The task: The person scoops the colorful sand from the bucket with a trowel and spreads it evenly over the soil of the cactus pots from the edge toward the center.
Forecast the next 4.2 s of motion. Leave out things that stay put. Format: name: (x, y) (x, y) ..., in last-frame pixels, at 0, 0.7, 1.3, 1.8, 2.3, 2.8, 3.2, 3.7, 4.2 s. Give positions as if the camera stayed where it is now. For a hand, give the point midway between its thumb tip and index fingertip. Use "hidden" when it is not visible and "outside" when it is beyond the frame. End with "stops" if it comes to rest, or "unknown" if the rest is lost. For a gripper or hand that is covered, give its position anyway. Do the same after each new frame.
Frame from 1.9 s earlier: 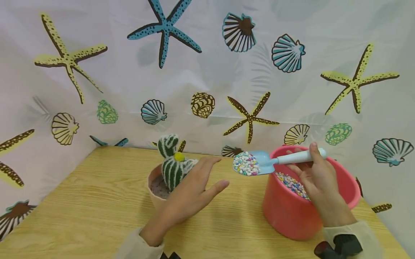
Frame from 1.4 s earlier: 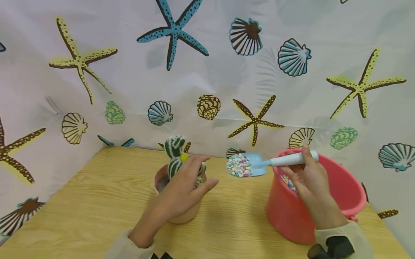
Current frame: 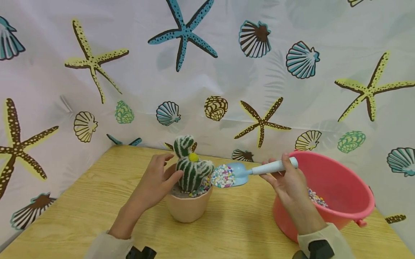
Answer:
light blue trowel: (251, 171) (244, 174) (238, 174) (237, 175) (236, 174) (233, 173) (231, 172) stops
left hand: (170, 159) (172, 173) (168, 176) stops
right hand: (264, 152) (255, 154) (250, 155) (248, 154) (247, 153) (242, 153) (238, 154) (237, 154) (235, 152)

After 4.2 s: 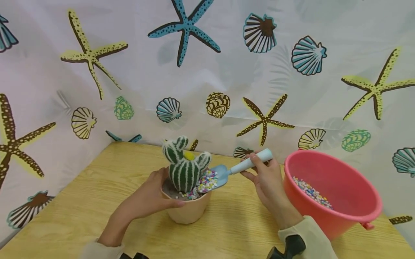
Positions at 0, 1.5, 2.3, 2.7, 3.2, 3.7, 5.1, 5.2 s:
light blue trowel: (231, 171) (233, 168) (230, 166) (228, 166) (230, 167) (238, 165) (287, 162) (289, 162)
left hand: (171, 176) (171, 179) (168, 178) (168, 179) (169, 177) (171, 177) (180, 191) (184, 193)
right hand: (238, 151) (236, 146) (234, 144) (233, 143) (234, 145) (243, 143) (293, 140) (295, 140)

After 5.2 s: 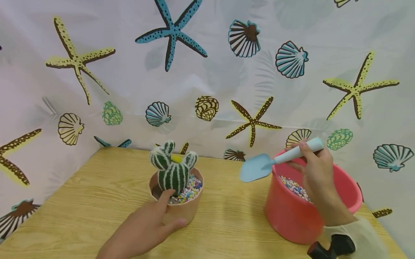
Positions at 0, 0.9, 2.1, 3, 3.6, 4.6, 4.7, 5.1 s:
light blue trowel: (274, 161) (300, 159) (325, 166) (328, 174) (325, 176) (315, 168) (310, 167) (309, 167)
left hand: (173, 195) (205, 198) (235, 187) (248, 174) (257, 171) (267, 169) stops
right hand: (280, 140) (308, 138) (333, 146) (318, 150) (308, 152) (304, 147) stops

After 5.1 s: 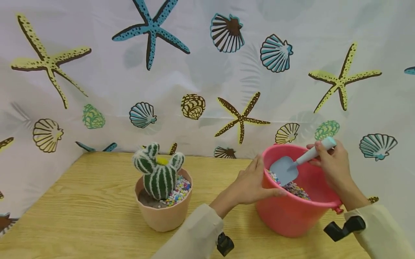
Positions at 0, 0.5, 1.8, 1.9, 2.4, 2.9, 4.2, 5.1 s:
light blue trowel: (297, 163) (307, 169) (302, 168) (303, 167) (307, 162) (311, 158) (311, 157) (303, 159)
left hand: (255, 166) (256, 166) (257, 166) (258, 167) (258, 166) (257, 166) (240, 168) (209, 171)
right hand: (295, 141) (290, 148) (303, 147) (306, 147) (314, 144) (319, 144) (322, 145) (316, 146)

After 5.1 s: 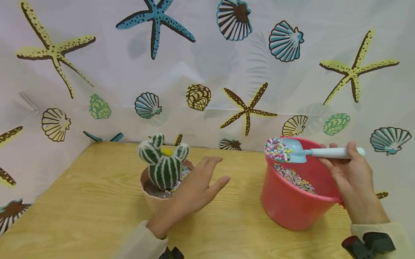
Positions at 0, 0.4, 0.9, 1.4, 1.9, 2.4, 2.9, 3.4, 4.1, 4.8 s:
light blue trowel: (310, 153) (293, 153) (277, 155) (259, 157) (247, 158) (237, 160) (229, 162) (223, 165) (219, 169) (217, 173)
left hand: (214, 163) (197, 167) (179, 171) (164, 176) (150, 178) (138, 173) (143, 169) (146, 172) (146, 175) (148, 177)
right hand: (324, 140) (307, 139) (293, 139) (275, 139) (262, 140) (252, 143) (245, 144) (237, 146) (234, 150) (231, 153)

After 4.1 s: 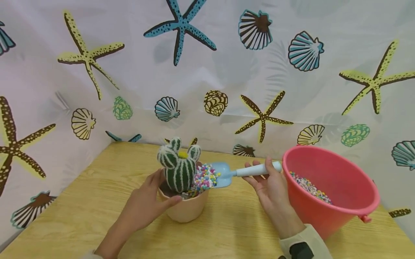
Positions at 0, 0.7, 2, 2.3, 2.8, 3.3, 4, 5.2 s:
light blue trowel: (235, 173) (233, 177) (230, 176) (229, 176) (228, 176) (227, 175) (227, 173) (224, 170)
right hand: (250, 155) (247, 158) (243, 156) (242, 155) (241, 154) (238, 151) (235, 149) (226, 145)

